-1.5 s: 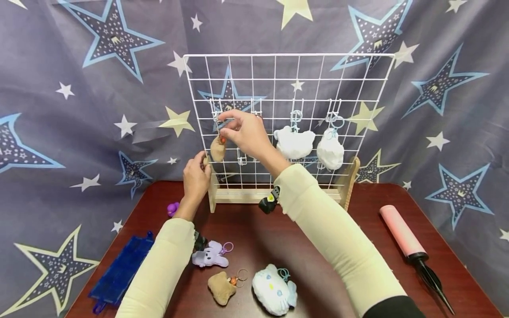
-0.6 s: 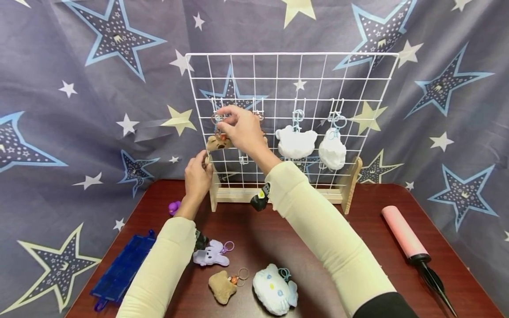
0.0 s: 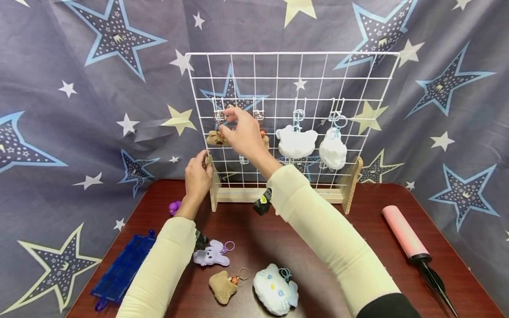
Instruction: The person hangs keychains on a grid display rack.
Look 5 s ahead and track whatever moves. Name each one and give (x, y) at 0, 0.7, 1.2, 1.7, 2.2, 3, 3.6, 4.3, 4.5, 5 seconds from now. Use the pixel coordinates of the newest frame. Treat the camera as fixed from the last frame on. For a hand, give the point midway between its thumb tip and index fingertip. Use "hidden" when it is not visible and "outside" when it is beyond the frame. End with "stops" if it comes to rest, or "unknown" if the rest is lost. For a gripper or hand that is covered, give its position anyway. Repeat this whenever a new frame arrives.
purple bunny plush keychain: (212, 255) (212, 255) (212, 255) (212, 255) (212, 255) (216, 257) (218, 257) (218, 259) (220, 255) (239, 217)
left hand: (204, 157) (204, 157) (206, 162) (225, 208) (225, 238) (224, 244) (225, 244) (226, 238) (228, 233) (233, 207)
right hand: (217, 120) (232, 138) (262, 169) (308, 187) (346, 190) stops

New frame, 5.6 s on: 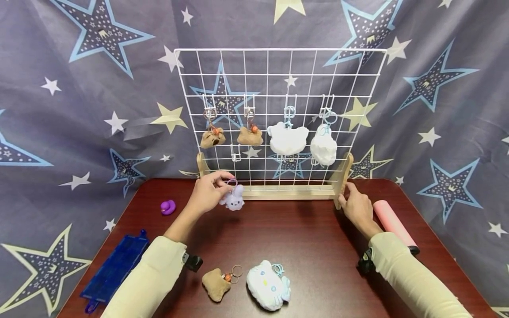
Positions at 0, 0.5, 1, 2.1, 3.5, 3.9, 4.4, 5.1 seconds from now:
purple bunny plush keychain: (234, 200) (234, 186) (236, 183) (236, 174) stops
left hand: (228, 183) (227, 169) (228, 165) (223, 167) (230, 248) (231, 262) (231, 267) (226, 263)

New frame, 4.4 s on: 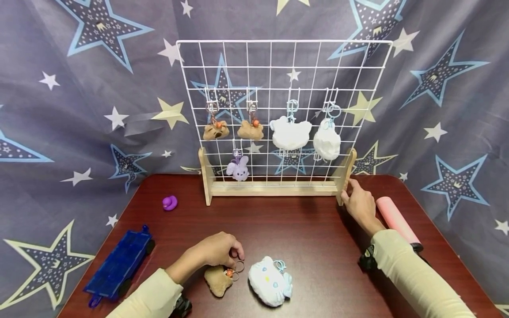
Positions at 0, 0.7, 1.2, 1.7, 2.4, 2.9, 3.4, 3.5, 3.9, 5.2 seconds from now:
brown plush keychain with orange bead: (219, 280) (220, 280) (231, 265) (246, 246) (263, 223) (270, 213) (273, 205) (271, 201) (276, 194) (282, 172)
left hand: (233, 263) (228, 259) (235, 242) (244, 228) (257, 207) (265, 196) (270, 187) (270, 185) (274, 175) (273, 161)

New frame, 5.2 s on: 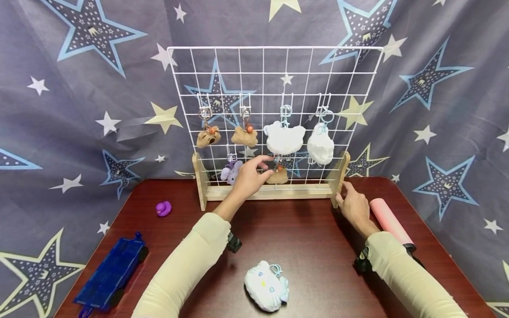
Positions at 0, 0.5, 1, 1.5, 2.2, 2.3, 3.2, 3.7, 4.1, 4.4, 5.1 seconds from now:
white Hello Kitty plush keychain: (266, 286) (266, 286) (266, 286) (266, 286) (265, 289) (265, 289) (265, 288) (266, 286) (270, 278) (274, 272) (293, 244)
left hand: (268, 165) (261, 181) (263, 208) (270, 244) (268, 267) (268, 268) (267, 262) (274, 253) (278, 247) (281, 241) (293, 219)

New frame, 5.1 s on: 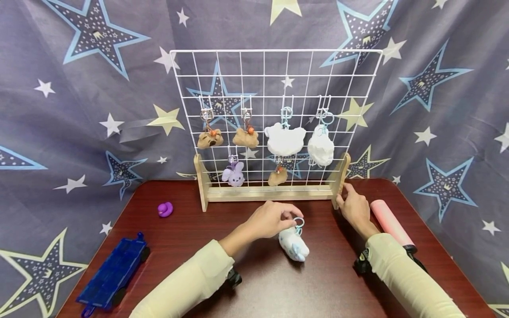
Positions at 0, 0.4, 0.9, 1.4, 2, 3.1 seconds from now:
white Hello Kitty plush keychain: (293, 245) (300, 229) (306, 213) (311, 199) (318, 191) (318, 184)
left hand: (294, 220) (299, 206) (305, 192) (308, 180) (312, 171) (305, 172)

